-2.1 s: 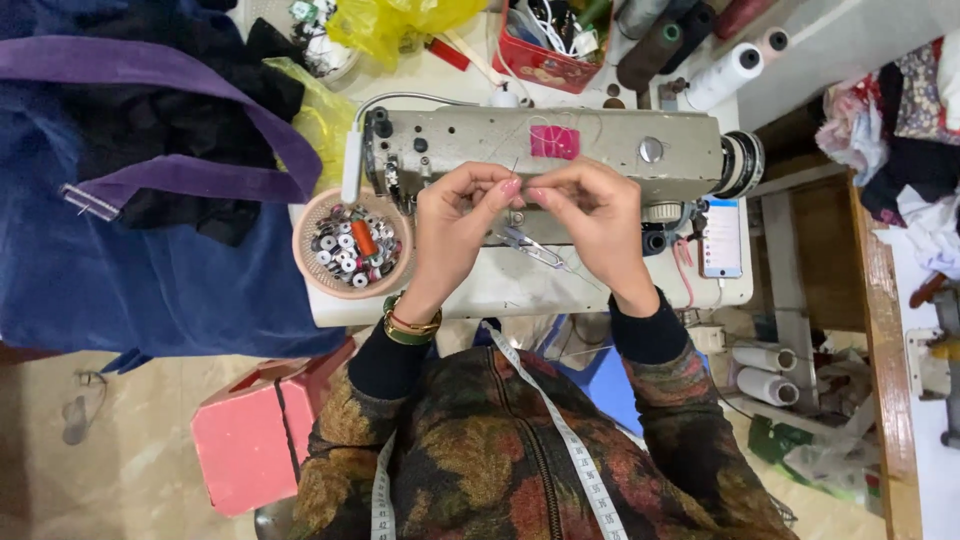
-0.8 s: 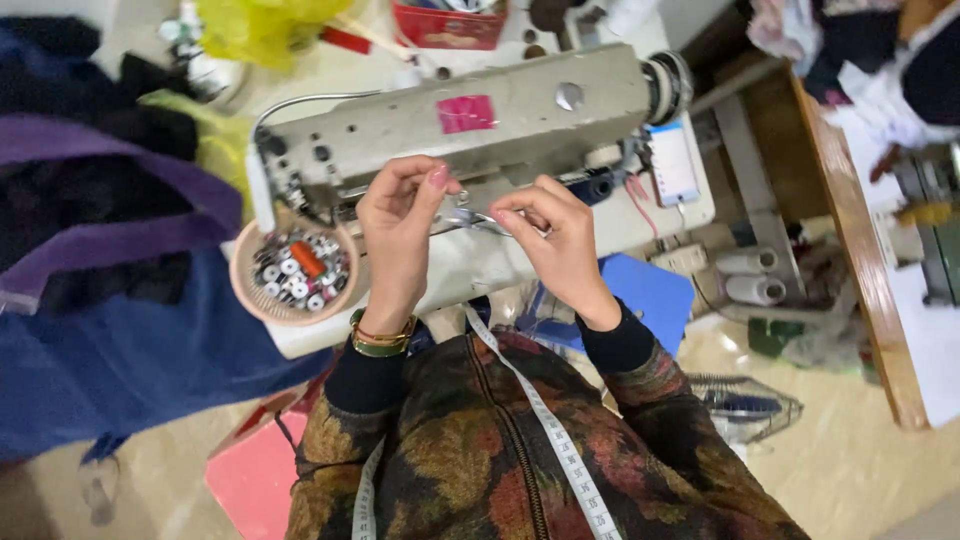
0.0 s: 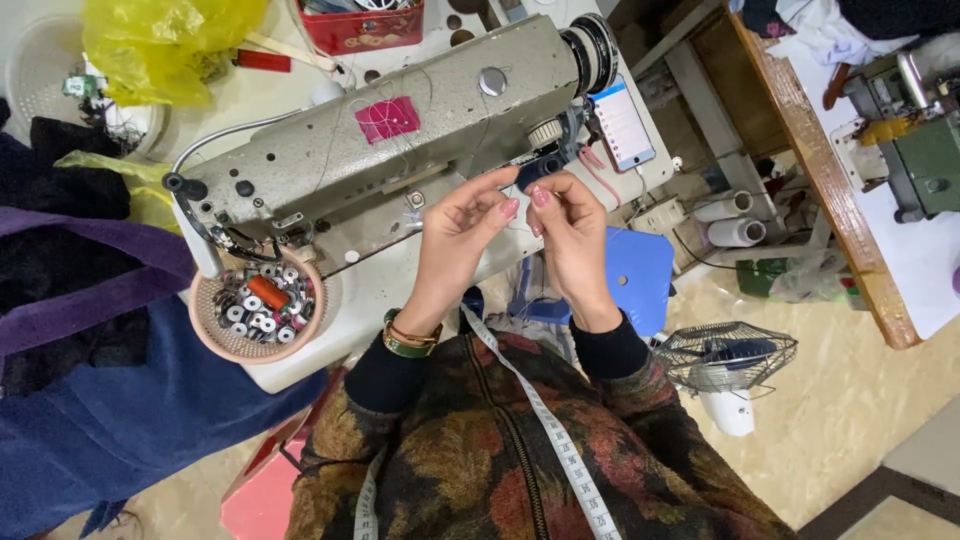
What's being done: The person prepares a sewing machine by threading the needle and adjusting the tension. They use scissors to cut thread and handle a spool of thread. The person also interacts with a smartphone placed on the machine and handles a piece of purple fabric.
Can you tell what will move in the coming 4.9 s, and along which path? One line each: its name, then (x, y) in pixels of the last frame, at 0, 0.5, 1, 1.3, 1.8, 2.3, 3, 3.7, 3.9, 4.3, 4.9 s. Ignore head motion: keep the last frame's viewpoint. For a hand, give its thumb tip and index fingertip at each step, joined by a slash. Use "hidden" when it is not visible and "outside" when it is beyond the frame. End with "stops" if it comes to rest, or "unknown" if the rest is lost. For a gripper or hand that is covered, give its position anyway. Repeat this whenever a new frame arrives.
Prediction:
hand sewing needle: (478, 187) (537, 187) (471, 170) (437, 174) hidden hidden hidden hidden hidden hidden hidden
left hand: (516, 202)/(512, 169) (535, 190)/(534, 176) (468, 172)/(464, 171) (433, 177)/(433, 179) (361, 188)/(362, 185) (322, 258)/(318, 252) (351, 231)/(351, 230) (363, 232)/(360, 227) (368, 231)/(363, 224) (377, 222)/(377, 218) (383, 222)/(381, 216)
right hand: (538, 190)/(532, 190) (542, 196)/(540, 192) (629, 175)/(637, 156) (625, 174)/(638, 156) (613, 166)/(641, 135) (317, 285)/(298, 240) (629, 177)/(651, 154) (620, 168)/(670, 131) (616, 157)/(669, 131) (601, 177)/(637, 156) (608, 163)/(651, 140)

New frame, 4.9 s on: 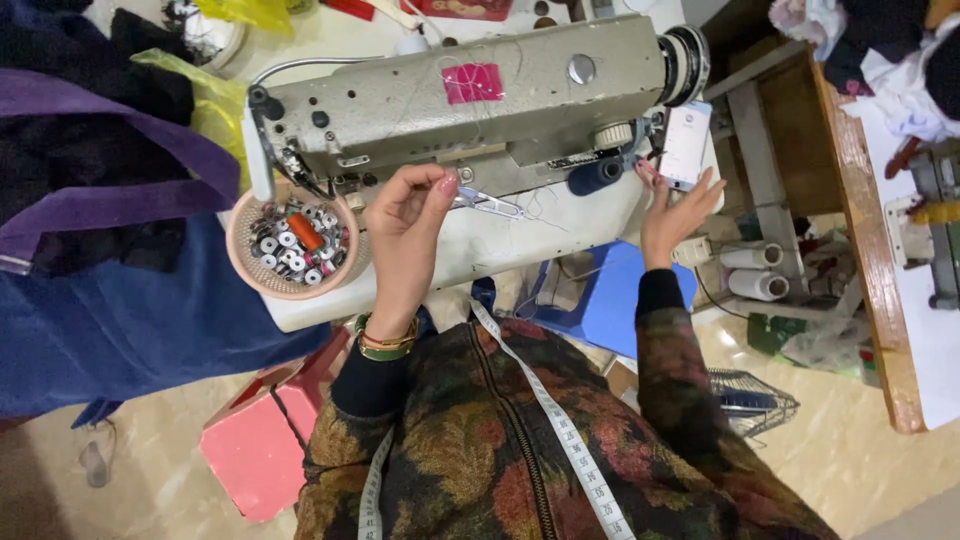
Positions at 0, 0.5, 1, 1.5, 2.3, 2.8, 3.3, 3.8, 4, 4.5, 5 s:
smartphone: (686, 145) (652, 152) stops
left hand: (454, 178)/(453, 173) (463, 185)/(463, 180) (381, 181)/(385, 179) (271, 241)/(288, 252) (299, 213)/(307, 210) (295, 214)/(302, 222) (305, 223)/(313, 225) (284, 234)/(288, 232) (295, 225)/(297, 222) (296, 222)/(300, 218) (280, 217)/(285, 213)
right hand: (662, 180)/(712, 167) (455, 199)/(460, 134) (398, 180)/(383, 150) (305, 42)/(350, 13) (374, 27)/(427, 31) (367, 26)/(424, 39) (289, 261)/(253, 242) (297, 241)/(288, 232) (306, 227)/(306, 222) (326, 214)/(325, 210) (284, 220)/(283, 219)

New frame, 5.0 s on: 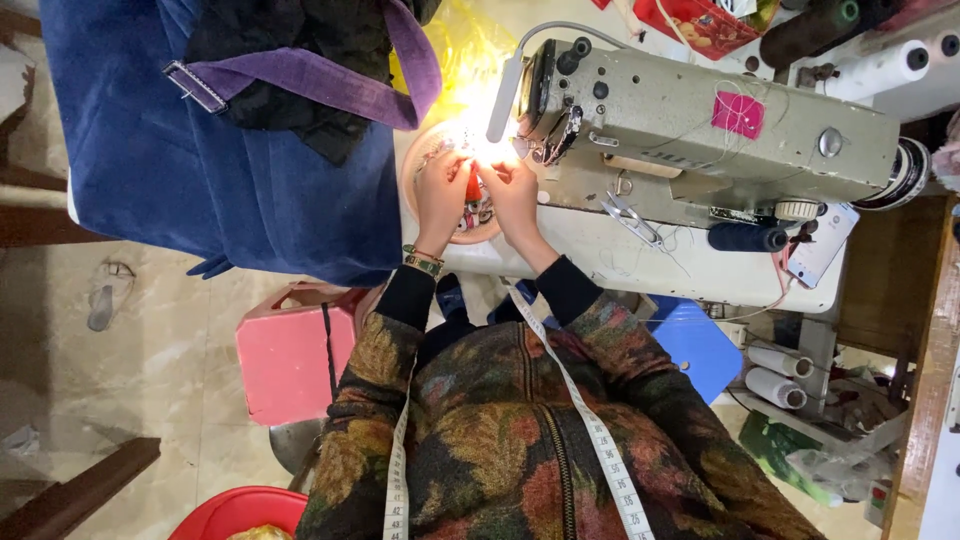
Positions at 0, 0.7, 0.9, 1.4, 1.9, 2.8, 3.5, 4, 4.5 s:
right hand: (475, 166)/(474, 166) (475, 162)/(472, 163) (476, 162)/(472, 162) (477, 163)/(471, 162) (477, 164)/(471, 162) (478, 163)/(474, 163) (476, 158)/(473, 157) (483, 156)/(481, 152) (485, 158)/(485, 148)

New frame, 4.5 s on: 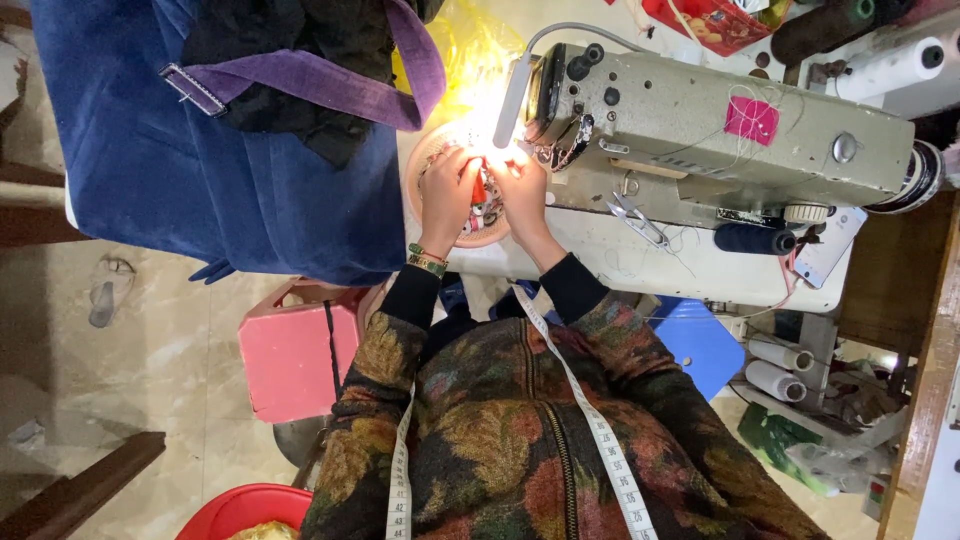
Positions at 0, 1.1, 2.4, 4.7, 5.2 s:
hand sewing needle: hidden hidden (629, 208) (270, 235) (237, 205)
left hand: (478, 159)/(481, 157) (479, 158)/(481, 154) (538, 242)/(544, 240) (306, 259)/(302, 262) (251, 222)/(258, 208)
right hand: (490, 159)/(490, 149) (489, 159)/(494, 152) (652, 228)/(644, 233) unknown

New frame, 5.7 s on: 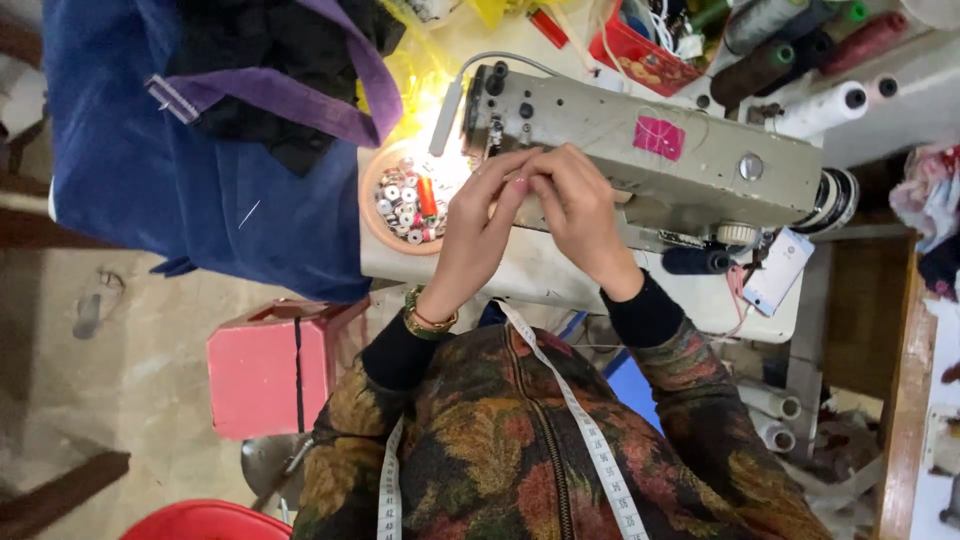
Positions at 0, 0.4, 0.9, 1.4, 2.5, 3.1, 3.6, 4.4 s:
dark sewing thread strand: (526, 171) (551, 204) (589, 224) (598, 222) (589, 218) (594, 218) (600, 220) (595, 228)
left hand: (520, 177)/(539, 152) (549, 207)/(551, 205) (542, 214)/(546, 212) (551, 212)/(556, 206) (539, 207)/(543, 202) (542, 206)/(546, 200) (570, 205)/(571, 196) (572, 218)/(580, 218)
right hand: (531, 171)/(522, 176) (559, 197)/(553, 201) (751, 290)/(773, 286) (742, 302)/(766, 301) (757, 300)/(780, 294) (755, 297)/(777, 291) (741, 259)/(766, 244) (592, 243)/(597, 235)

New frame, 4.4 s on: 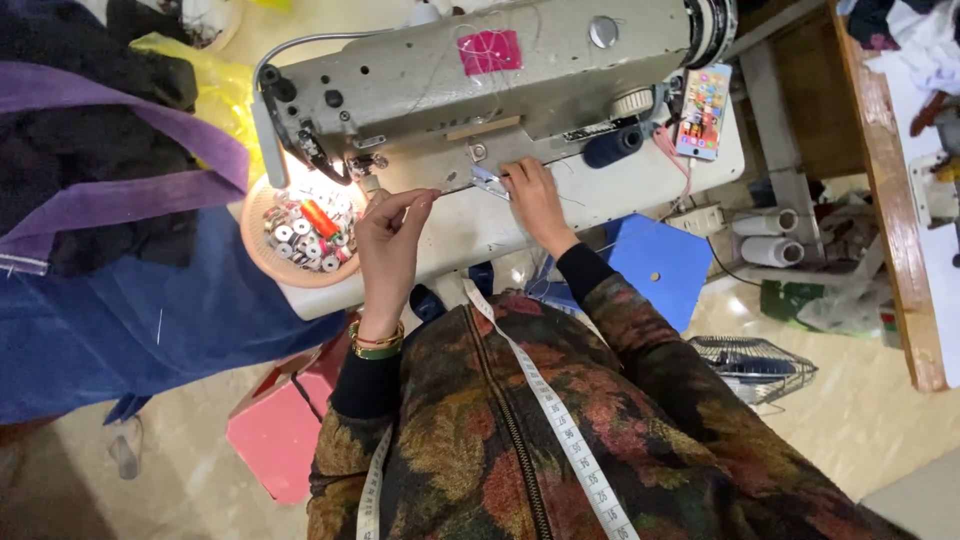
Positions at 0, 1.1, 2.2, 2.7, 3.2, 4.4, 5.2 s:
metal thread snips: (492, 185) (420, 209) (467, 168) (489, 164) stops
pink plastic stool: (281, 438) (281, 438) (281, 438) (281, 438) (290, 444) (423, 349) (423, 349)
dark sewing thread strand: (458, 189) (386, 216) hidden hidden hidden hidden hidden
left hand: (429, 191)/(438, 187) (368, 215)/(377, 211) (362, 432)/(365, 427) (407, 529)/(407, 518) outside (434, 406)/(438, 401) (413, 201)/(409, 202)
right hand: (501, 179)/(501, 170) (415, 225)/(411, 239) (461, 193)/(446, 173) (365, 395)/(353, 385) (327, 422)/(332, 407) (510, 289)/(497, 278) (566, 188)/(564, 214)

